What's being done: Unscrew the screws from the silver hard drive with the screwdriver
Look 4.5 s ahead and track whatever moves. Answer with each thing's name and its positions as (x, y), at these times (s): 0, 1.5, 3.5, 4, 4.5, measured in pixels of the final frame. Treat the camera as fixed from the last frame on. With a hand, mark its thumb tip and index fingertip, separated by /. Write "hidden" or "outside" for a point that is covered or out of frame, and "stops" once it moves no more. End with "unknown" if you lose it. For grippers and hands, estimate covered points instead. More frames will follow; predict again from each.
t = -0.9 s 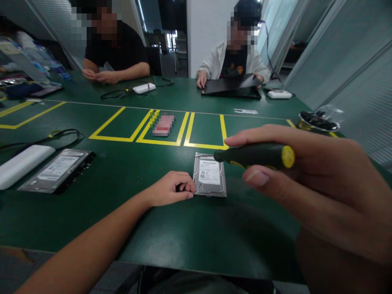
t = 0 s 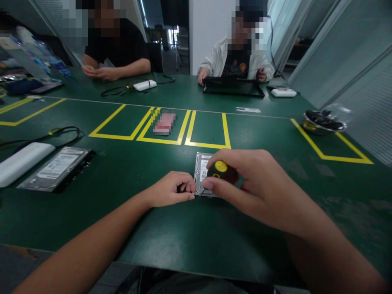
black and yellow screwdriver: (218, 171) (207, 171) (197, 172) (199, 172) (192, 172)
right hand: (206, 182)/(212, 179) (196, 180)/(203, 178) (203, 181)/(189, 171) (198, 179)/(192, 174) (196, 180)/(184, 158)

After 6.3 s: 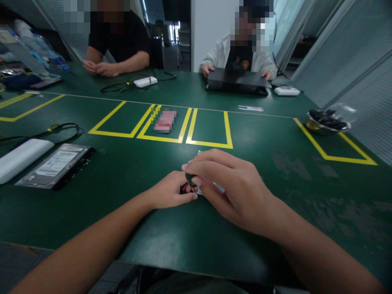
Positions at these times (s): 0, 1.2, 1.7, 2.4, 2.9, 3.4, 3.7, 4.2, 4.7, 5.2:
right hand: (201, 181)/(183, 173) (198, 186)/(182, 175) (202, 182)/(186, 177) (200, 187)/(181, 180) (199, 187)/(180, 179) (199, 186)/(180, 179) (199, 187)/(180, 177) (197, 188)/(179, 175) stops

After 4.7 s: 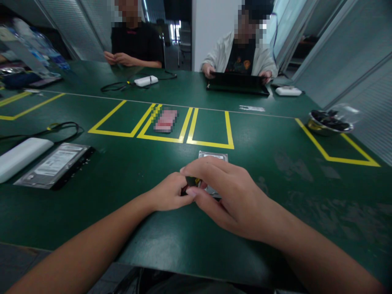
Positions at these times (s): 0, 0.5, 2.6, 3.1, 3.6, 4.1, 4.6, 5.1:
black and yellow screwdriver: (193, 181) (192, 180) (200, 179) (197, 178) (202, 171) (205, 171) (231, 159) (262, 158)
right hand: (196, 191)/(180, 178) (196, 190)/(180, 173) (200, 186)/(188, 173) (199, 187)/(188, 173) (205, 179)/(198, 167) (209, 177)/(203, 167) (231, 161)/(227, 156) (246, 156)/(256, 143)

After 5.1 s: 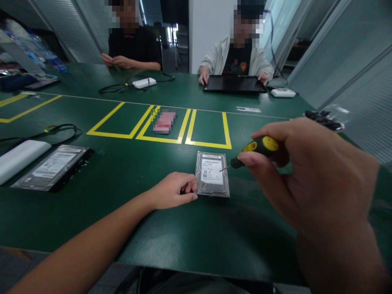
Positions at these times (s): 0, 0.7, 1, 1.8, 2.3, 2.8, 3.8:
black and yellow screwdriver: (252, 153) (281, 147) (255, 163) (243, 167) (246, 169) stops
left hand: (195, 197)/(193, 194) (196, 197)/(193, 194) (196, 197)/(194, 194) (197, 199)/(194, 191) (202, 193)/(199, 167) (208, 201)/(203, 171) (200, 185)/(201, 192)
right hand: (240, 153)/(249, 141) (291, 153)/(281, 157) (262, 164)/(260, 162) (240, 172)/(244, 166) (233, 181)/(237, 165) (216, 197)/(233, 168) (204, 202)/(221, 165)

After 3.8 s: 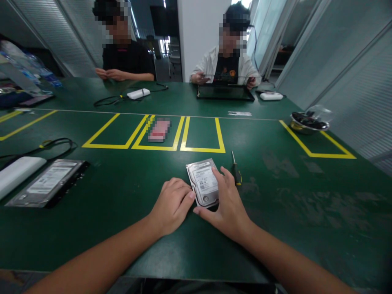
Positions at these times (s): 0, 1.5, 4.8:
silver hard drive: (205, 182) (188, 187) outside
silver hard drive: (50, 182) (50, 182) (59, 172)
left hand: (194, 191)/(196, 198) (202, 209)/(186, 164) (18, 229)/outside
right hand: (199, 207)/(213, 170) (211, 214)/(214, 187) (212, 204)/(209, 190)

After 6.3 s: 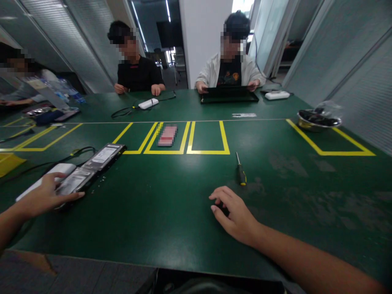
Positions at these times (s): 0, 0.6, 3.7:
silver hard drive: (74, 183) (82, 177) (87, 185)
silver hard drive: (105, 156) (111, 150) (111, 150)
left hand: (83, 189)/(65, 176) (90, 181)/(73, 169) (107, 162)/(102, 163)
right hand: (215, 207)/(210, 201) (216, 207)/(210, 202) (219, 210)/(216, 213)

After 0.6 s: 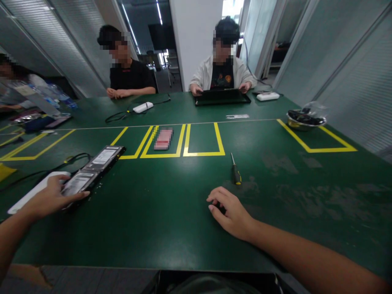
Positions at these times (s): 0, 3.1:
silver hard drive: (78, 185) (84, 192)
left hand: (87, 188)/(68, 176) (103, 168)/(98, 169)
right hand: (213, 206)/(208, 203) (216, 210)/(214, 212)

